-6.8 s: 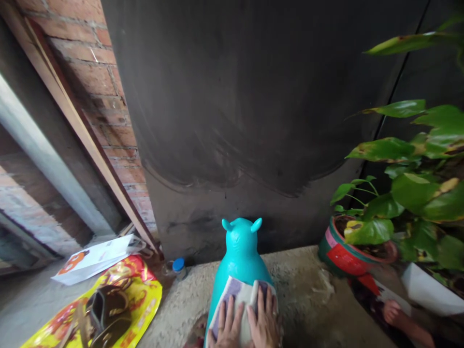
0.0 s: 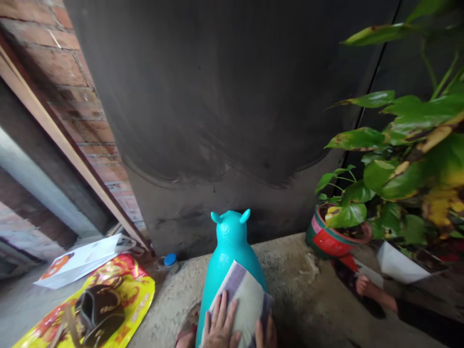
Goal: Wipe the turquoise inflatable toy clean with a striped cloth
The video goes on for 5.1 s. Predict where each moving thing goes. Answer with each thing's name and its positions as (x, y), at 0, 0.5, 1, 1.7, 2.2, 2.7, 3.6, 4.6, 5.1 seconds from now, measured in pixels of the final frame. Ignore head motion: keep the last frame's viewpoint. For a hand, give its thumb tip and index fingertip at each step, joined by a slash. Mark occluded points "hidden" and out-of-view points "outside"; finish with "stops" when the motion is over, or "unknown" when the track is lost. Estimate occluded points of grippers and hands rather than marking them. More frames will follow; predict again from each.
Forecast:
purple and white striped cloth: (243, 300) (232, 288) (235, 299) (233, 302) (232, 307) outside (232, 282) (228, 281) (232, 296)
left hand: (236, 334)/(234, 303) (226, 311)/(221, 290) (218, 340)/(210, 313) (218, 347)/(216, 324) outside/(207, 330) (173, 333)/(187, 328) (226, 291)/(221, 275) (221, 293)/(216, 278) (223, 311)/(218, 291)
right hand: (252, 329)/(255, 316) (241, 278)/(253, 269) (252, 344)/(255, 325) (253, 325)/(247, 321) (254, 334)/(248, 333) (269, 329)/(263, 326) (239, 281)/(240, 265) (233, 286)/(232, 269) unknown

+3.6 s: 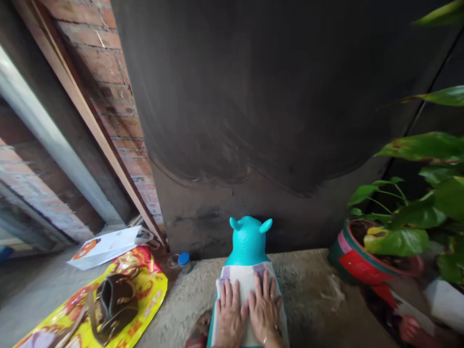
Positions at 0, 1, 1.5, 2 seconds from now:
purple and white striped cloth: (246, 295) (243, 292) (246, 311) (241, 286)
left hand: (240, 305)/(235, 285) (235, 306)/(229, 286) (236, 327)/(232, 302) (236, 288)/(232, 271)
right hand: (254, 295)/(256, 277) (247, 300)/(247, 280) unknown

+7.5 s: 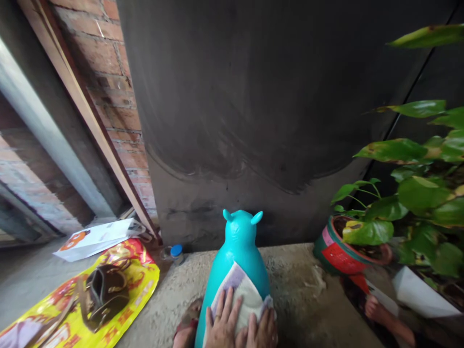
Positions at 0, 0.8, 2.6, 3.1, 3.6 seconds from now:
purple and white striped cloth: (243, 300) (235, 302) (234, 308) (238, 303) (232, 286)
left hand: (236, 329)/(240, 298) (229, 325)/(225, 299) unknown
right hand: (246, 316)/(252, 303) (242, 313)/(251, 297) (234, 322)/(250, 295) (235, 323)/(252, 294) (236, 276)/(249, 261)

